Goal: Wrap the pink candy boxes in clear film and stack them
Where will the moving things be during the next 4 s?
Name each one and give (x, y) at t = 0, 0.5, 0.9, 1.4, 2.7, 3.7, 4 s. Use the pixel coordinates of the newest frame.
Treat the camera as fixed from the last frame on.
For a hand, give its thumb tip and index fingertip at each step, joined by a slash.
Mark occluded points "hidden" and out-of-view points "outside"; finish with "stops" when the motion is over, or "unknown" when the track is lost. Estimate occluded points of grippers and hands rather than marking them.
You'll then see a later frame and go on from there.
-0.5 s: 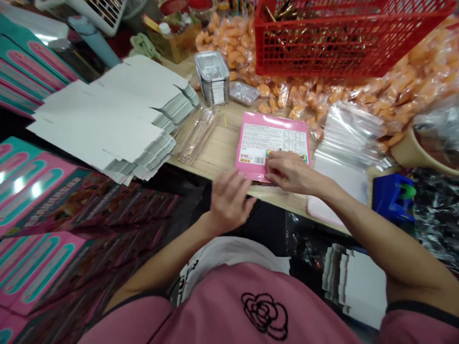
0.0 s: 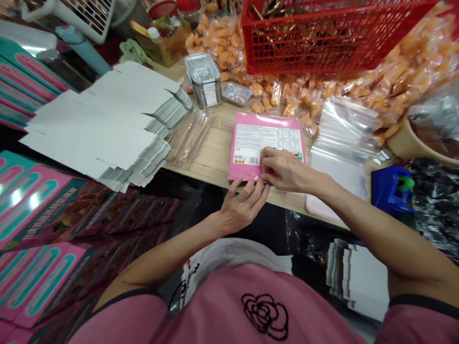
left hand: (260, 202)/(268, 188) (261, 203)/(271, 190) (264, 199)/(277, 184) (269, 200)/(278, 182) (278, 192)/(284, 175) (231, 194)/(201, 164) (244, 198)/(223, 163)
right hand: (264, 174)/(269, 176) (265, 173)/(269, 172) (265, 166)/(270, 166) (303, 187)/(308, 175) (304, 173)/(312, 177) (307, 197)/(335, 179) (287, 198)/(311, 176)

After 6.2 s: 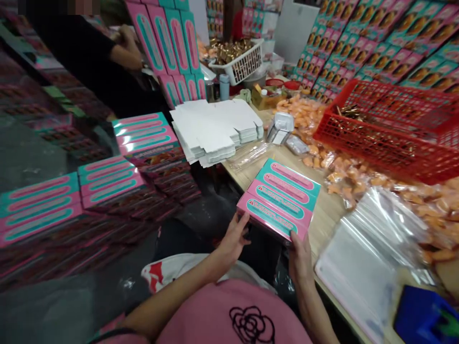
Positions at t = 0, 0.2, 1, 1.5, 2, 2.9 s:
film-wrapped bundle of pink and teal candy boxes: (280, 201) (269, 206) (297, 182) (312, 204) (313, 203) (317, 200)
left hand: (246, 209)/(245, 209) (239, 211)/(243, 213) (304, 200)/(302, 133) (348, 201)/(348, 180) (325, 176)/(313, 173) (321, 171)/(315, 175)
right hand: (292, 231)/(299, 216) (270, 241)/(289, 223) (266, 246)/(263, 228) (408, 208)/(374, 204) (364, 187)/(370, 197) (392, 182)/(383, 188)

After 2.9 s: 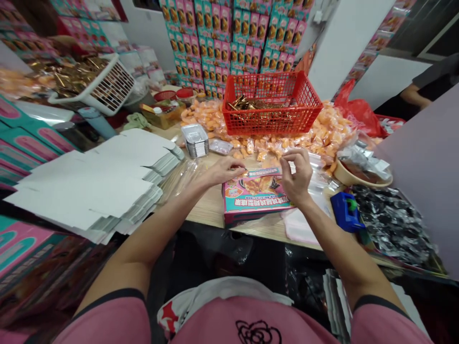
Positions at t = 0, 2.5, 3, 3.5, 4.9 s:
film-wrapped bundle of pink and teal candy boxes: (256, 194) (258, 193) (256, 198) (248, 166) (245, 186)
left hand: (244, 171)/(243, 175) (230, 167)/(225, 169) (229, 157)/(224, 153) (223, 140)/(215, 146) (219, 202)/(220, 202)
right hand: (283, 158)/(282, 165) (277, 165)/(283, 170) (273, 158)/(280, 162) (272, 142)/(278, 147) (272, 206)/(280, 207)

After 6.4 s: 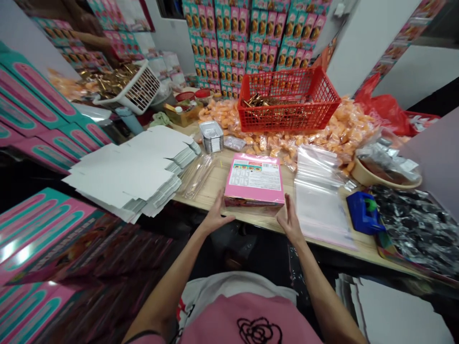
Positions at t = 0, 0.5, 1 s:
film-wrapped bundle of pink and teal candy boxes: (255, 182) (270, 203) (260, 189)
right hand: (275, 217)/(288, 196) (315, 167)/(291, 164) (293, 183)/(284, 181)

